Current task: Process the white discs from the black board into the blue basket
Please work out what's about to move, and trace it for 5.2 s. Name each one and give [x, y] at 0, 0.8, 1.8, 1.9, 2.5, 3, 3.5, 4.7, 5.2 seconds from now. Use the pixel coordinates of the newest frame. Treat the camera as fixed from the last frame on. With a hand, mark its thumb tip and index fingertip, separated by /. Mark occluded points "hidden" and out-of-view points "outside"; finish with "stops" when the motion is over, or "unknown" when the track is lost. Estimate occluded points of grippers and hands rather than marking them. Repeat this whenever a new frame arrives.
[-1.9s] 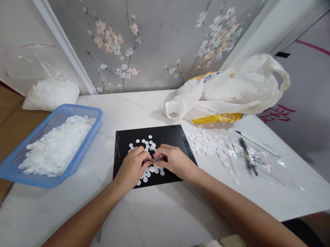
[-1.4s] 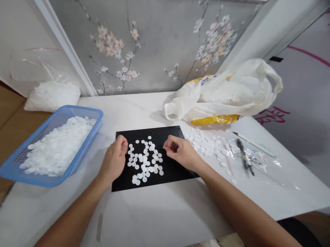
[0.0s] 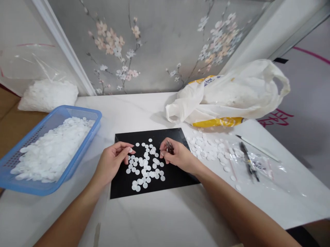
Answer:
small metal clipper: [170, 148] [163, 145] [152, 136] [158, 137] [151, 135] [155, 155] [173, 147] [169, 152] [168, 153]
left hand: [131, 147]/[132, 147] [136, 141]/[137, 140] [146, 144]/[145, 146] [145, 144]/[146, 147] [143, 145]/[145, 145] [122, 150]/[118, 157] [130, 159]/[130, 163] [138, 166]/[139, 165] [155, 165]/[156, 167]
right hand: [162, 153]/[163, 152] [158, 149]/[158, 147] [150, 141]/[152, 142] [151, 140]/[152, 139] [150, 142]/[151, 142] [151, 159]/[151, 160] [162, 154]/[164, 155] [164, 156]/[161, 158] [163, 158]/[165, 159]

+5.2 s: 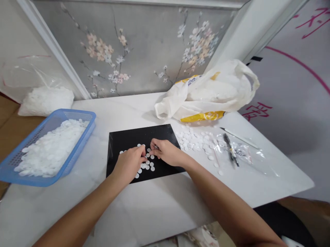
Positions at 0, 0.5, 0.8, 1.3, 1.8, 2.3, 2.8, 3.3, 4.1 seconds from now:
small metal clipper: [156, 147] [159, 151] [156, 150] [154, 146] [151, 148] [160, 147] [156, 159] [160, 150] [163, 143]
handful of white discs: hidden hidden hidden [138, 158] [131, 156] [126, 155] hidden hidden [128, 154]
left hand: [145, 158]/[145, 159] [145, 157]/[143, 159] [136, 155]/[133, 154] [141, 149]/[142, 154] [142, 152]/[140, 152] [138, 149]/[141, 148] [131, 150]/[133, 149] [142, 161]/[142, 162] [138, 154]/[133, 158]
right hand: [153, 152]/[154, 152] [155, 155]/[155, 155] [152, 155]/[151, 155] [143, 154]/[148, 157] [141, 157]/[147, 156] [151, 154]/[152, 155] [153, 166]/[154, 166] [155, 157]/[154, 157] [155, 150]/[155, 152]

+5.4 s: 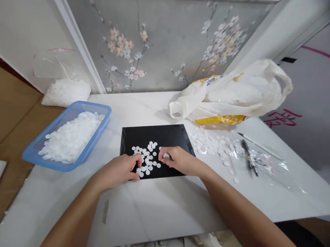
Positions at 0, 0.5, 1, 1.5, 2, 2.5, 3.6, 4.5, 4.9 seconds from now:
small metal clipper: [167, 156] [166, 156] [164, 155] [169, 150] [164, 151] [163, 159] [160, 158] [162, 158] [165, 153]
left hand: [138, 176]/[139, 169] [140, 160]/[137, 163] [138, 156]/[140, 154] [136, 141]/[132, 153] [149, 160]/[147, 162] [132, 151]/[130, 149] [140, 164]/[141, 168] [145, 165]/[144, 168] [132, 150]/[131, 158]
right hand: [163, 160]/[162, 162] [163, 162]/[160, 162] [158, 160]/[158, 160] [160, 155]/[163, 159] [158, 153]/[156, 155] [157, 165]/[157, 165] [157, 161]/[155, 163] [159, 162]/[156, 163] [157, 158]/[158, 158]

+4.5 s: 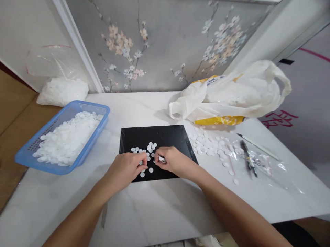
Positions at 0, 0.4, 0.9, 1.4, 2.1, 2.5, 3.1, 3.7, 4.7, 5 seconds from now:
small metal clipper: [162, 159] [165, 154] [155, 163] hidden hidden hidden [156, 167] [154, 167] [164, 151] [171, 144]
handful of white discs: hidden hidden hidden hidden [124, 165] [114, 149] [108, 149] [120, 151] hidden hidden
left hand: [145, 167]/[144, 170] [132, 152]/[130, 160] [129, 157]/[129, 158] [131, 161]/[131, 162] [130, 144]/[123, 152] [119, 140]/[116, 141] [113, 139]/[106, 144] [124, 140]/[125, 144] [79, 132]/[83, 132] [126, 142]/[128, 142]
right hand: [159, 163]/[156, 165] [157, 159]/[158, 159] [151, 164]/[147, 166] [136, 173]/[137, 168] [119, 161]/[123, 161] [136, 142]/[134, 148] [155, 169]/[152, 169] [157, 169]/[153, 171] [157, 154]/[158, 156] [166, 148]/[165, 148]

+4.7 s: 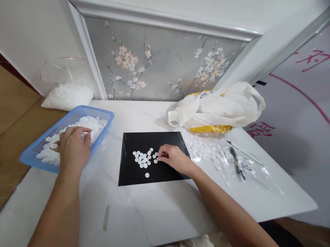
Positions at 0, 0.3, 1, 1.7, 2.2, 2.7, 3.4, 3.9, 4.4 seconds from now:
small metal clipper: [165, 154] [171, 148] [171, 151] [160, 153] [176, 149] [170, 151] [160, 157] [158, 161] [154, 169]
left hand: [89, 133]/[91, 134] [131, 144]/[133, 144] [148, 157]/[147, 160] [131, 143]/[132, 142] [126, 146]/[125, 147] [126, 154]/[122, 155] [148, 166]/[146, 166] [133, 151]/[134, 149] [143, 166]/[143, 168]
right hand: [158, 157]/[159, 159] [166, 151]/[166, 152] [165, 150]/[160, 151] [156, 156]/[156, 157] [167, 155]/[169, 155] [163, 154]/[165, 155] [156, 161]/[154, 161] [154, 164]/[152, 163] [150, 174]/[149, 173]

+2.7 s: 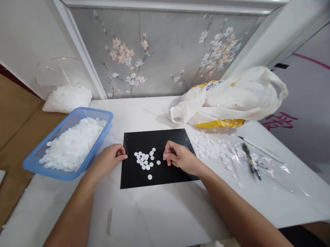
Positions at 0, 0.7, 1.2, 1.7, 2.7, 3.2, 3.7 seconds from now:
small metal clipper: [173, 151] [162, 159] [161, 163] [156, 171] [164, 150] [156, 154] [164, 144]
left hand: [127, 156]/[122, 157] [149, 168]/[148, 168] [133, 154]/[134, 151] [145, 168]/[144, 170] [146, 156]/[143, 160] [146, 156]/[146, 157] [148, 158]/[150, 163]
right hand: [166, 154]/[167, 156] [158, 163]/[156, 163] [157, 165]/[154, 165] [152, 176]/[151, 175] [157, 153]/[158, 154] [151, 156]/[151, 160] [159, 148]/[155, 148]

